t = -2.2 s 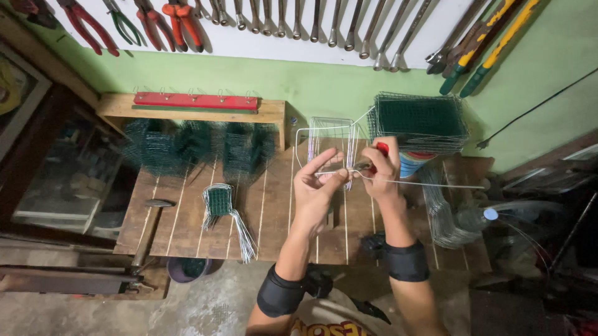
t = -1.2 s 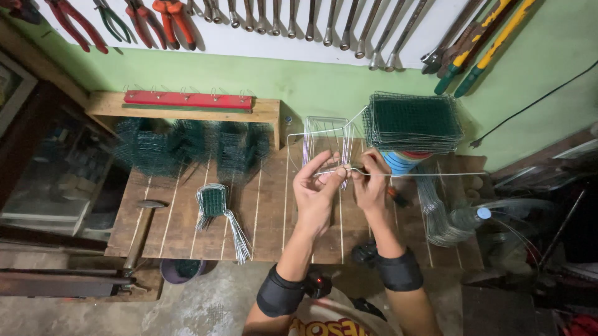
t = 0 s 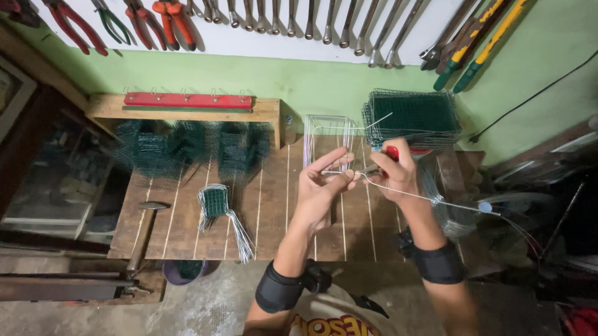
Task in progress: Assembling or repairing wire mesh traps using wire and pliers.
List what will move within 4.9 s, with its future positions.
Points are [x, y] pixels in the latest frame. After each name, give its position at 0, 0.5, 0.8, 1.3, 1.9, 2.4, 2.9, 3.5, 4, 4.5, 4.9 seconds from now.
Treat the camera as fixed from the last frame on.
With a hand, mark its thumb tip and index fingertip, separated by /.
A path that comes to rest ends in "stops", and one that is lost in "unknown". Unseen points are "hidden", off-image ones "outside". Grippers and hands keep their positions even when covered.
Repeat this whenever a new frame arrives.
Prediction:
red-handled pliers: [381, 163] [379, 164] [379, 164] [376, 169] [372, 172] [372, 175] [372, 177] [373, 178] [369, 180] [360, 175] [369, 164]
bent wire frame with mesh panel: [338, 151] [336, 154] [337, 153] [331, 153] [329, 156] [329, 160] [332, 163] [332, 163] [331, 165] [319, 148] [317, 132]
left hand: [349, 175]/[345, 149] [349, 177]/[347, 152] [348, 176]/[343, 150] [350, 175]/[341, 154] [350, 177]/[340, 158] [354, 179]/[345, 163] [355, 181]/[346, 167] [357, 182]/[347, 167] [354, 183]/[346, 171] [339, 167]/[327, 149] [330, 162]/[316, 132]
right hand: [361, 180]/[373, 155] [361, 179]/[376, 158] [357, 178]/[377, 159] [359, 175]/[374, 167] [358, 177]/[370, 166] [364, 173]/[370, 171] [365, 176]/[360, 171] [366, 179]/[362, 174] [367, 182]/[364, 182] [351, 177]/[352, 168] [354, 151]/[352, 166]

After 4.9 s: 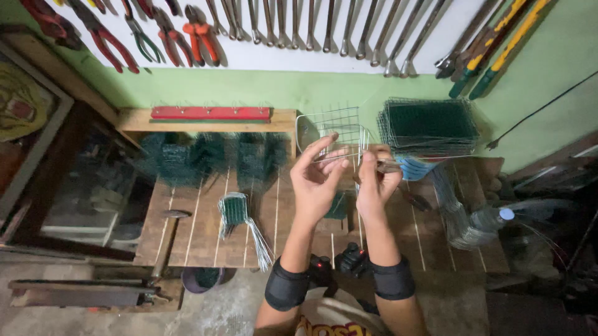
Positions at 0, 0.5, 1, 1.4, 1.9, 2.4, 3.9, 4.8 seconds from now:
red-handled pliers: [383, 167] [369, 170] [360, 168] [360, 169] [351, 175] [338, 179] [333, 173] [337, 169]
bent wire frame with mesh panel: [332, 136] [325, 132] [321, 131] [320, 134] [315, 141] [315, 143] [313, 144] [313, 147]
left hand: [345, 164]/[331, 136] [319, 163]/[313, 134] [316, 161]/[304, 132] [319, 166]/[303, 135] [313, 163]/[302, 146] [311, 164]/[305, 143] [310, 167]/[306, 148] [313, 174]/[308, 150]
right hand: [368, 155]/[366, 169] [359, 157]/[353, 160] [351, 155]/[340, 156] [351, 158]/[340, 159] [342, 167]/[335, 165] [328, 179]/[323, 177] [322, 168]/[327, 171] [323, 175]/[331, 162]

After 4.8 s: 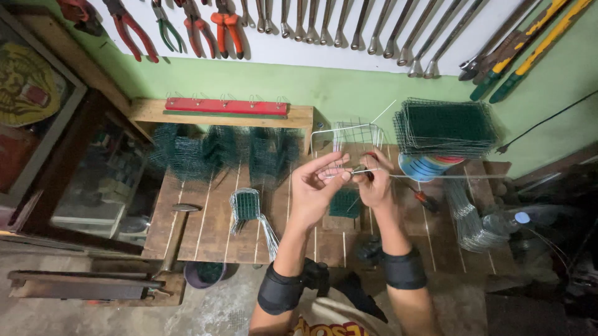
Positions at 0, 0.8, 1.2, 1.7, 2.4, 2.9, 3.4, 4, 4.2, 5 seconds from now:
red-handled pliers: [368, 173] [374, 167] [373, 165] [379, 170] [383, 173] [382, 173] [378, 174] [372, 170] [381, 177] [395, 159]
bent wire frame with mesh panel: [345, 150] [353, 153] [358, 158] [352, 154] [349, 169] [347, 163] [348, 157] [339, 141] [342, 137] [347, 160]
left hand: [345, 177]/[340, 152] [345, 178]/[343, 153] [346, 181]/[348, 156] [349, 182]/[346, 158] [355, 182]/[349, 176] [354, 180]/[346, 171] [358, 176]/[349, 166] [347, 163]/[334, 147] [349, 163]/[333, 142] [336, 168]/[329, 144]
right hand: [355, 179]/[359, 165] [357, 183]/[363, 163] [358, 190]/[363, 163] [358, 185]/[371, 168] [362, 181]/[375, 161] [359, 179]/[372, 170] [366, 174]/[367, 174] [361, 167]/[366, 162] [368, 168]/[366, 164] [374, 151]/[373, 157]

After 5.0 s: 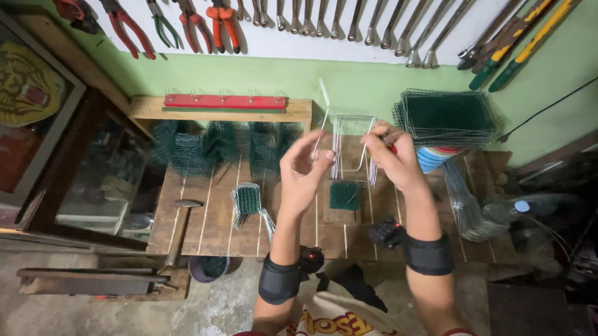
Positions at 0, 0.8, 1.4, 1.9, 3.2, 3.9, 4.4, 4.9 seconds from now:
red-handled pliers: [389, 147] [391, 165] [386, 165] [383, 169] [391, 164] [390, 162] [382, 167] [379, 171]
bent wire frame with mesh panel: [342, 149] [372, 133] [373, 135] [372, 148] [352, 168] [359, 132] [358, 137] [357, 144]
left hand: [330, 157]/[323, 134] [351, 163]/[341, 139] [350, 163]/[344, 148] [340, 164]/[335, 157] [326, 161]/[310, 159] [340, 161]/[337, 131] [340, 165]/[330, 133] [336, 162]/[320, 143]
right hand: [368, 139]/[367, 146] [387, 154]/[384, 160] [382, 162]/[379, 160] [374, 166]/[373, 171] [379, 156]/[371, 156] [377, 152]/[369, 162] [370, 158]/[362, 166] [363, 161]/[362, 176]

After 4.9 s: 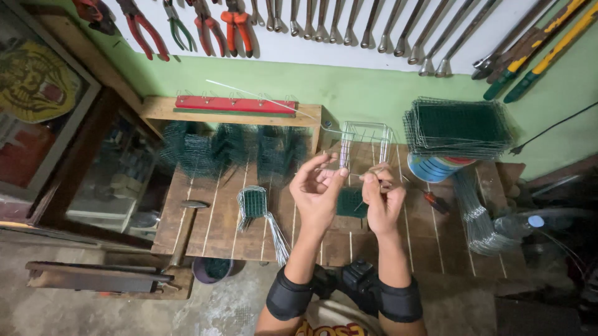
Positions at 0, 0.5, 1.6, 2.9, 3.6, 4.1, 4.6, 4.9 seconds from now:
red-handled pliers: [386, 185] [385, 184] [361, 187] [371, 167] [362, 182] [370, 170] [374, 174] [375, 181]
bent wire frame with mesh panel: [364, 157] [356, 160] [350, 151] [355, 160] [346, 152] [357, 168] stops
left hand: [343, 173]/[327, 154] [338, 189]/[343, 170] [343, 177]/[343, 161] [345, 189]/[348, 162] [341, 181]/[335, 157] [343, 194]/[348, 166] [347, 190]/[349, 170] [349, 187]/[349, 175]
right hand: [370, 175]/[368, 189] [374, 177]/[370, 185] [353, 177]/[349, 188] [355, 191]/[366, 164] [350, 182]/[352, 179] [357, 198]/[358, 172] [356, 189]/[370, 178] [354, 185]/[365, 179]

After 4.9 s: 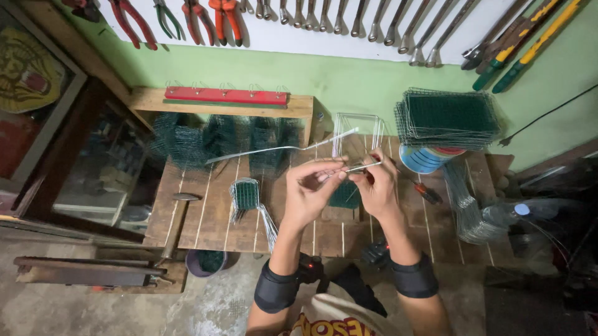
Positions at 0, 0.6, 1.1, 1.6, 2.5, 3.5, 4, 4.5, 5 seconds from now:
red-handled pliers: [368, 170] [365, 172] [366, 175] [369, 176] [370, 177] [380, 177] [402, 168] [421, 167] [426, 167]
bent wire frame with mesh panel: [348, 153] [349, 159] [347, 160] [350, 161] [348, 159] [351, 143] [366, 144] [398, 137] [403, 140]
left hand: [342, 176]/[342, 164] [342, 177]/[342, 166] [342, 181]/[341, 166] [344, 182]/[345, 166] [344, 182]/[344, 163] [343, 170]/[339, 144] [355, 173]/[356, 140] [372, 165]/[371, 146] [377, 159]/[374, 152]
right hand: [347, 174]/[358, 168] [347, 176]/[359, 171] [351, 178]/[358, 157] [352, 182]/[363, 167] [353, 180]/[362, 166] [357, 175]/[364, 167] [382, 160]/[387, 174] [406, 157]/[409, 168] [409, 159]/[409, 169]

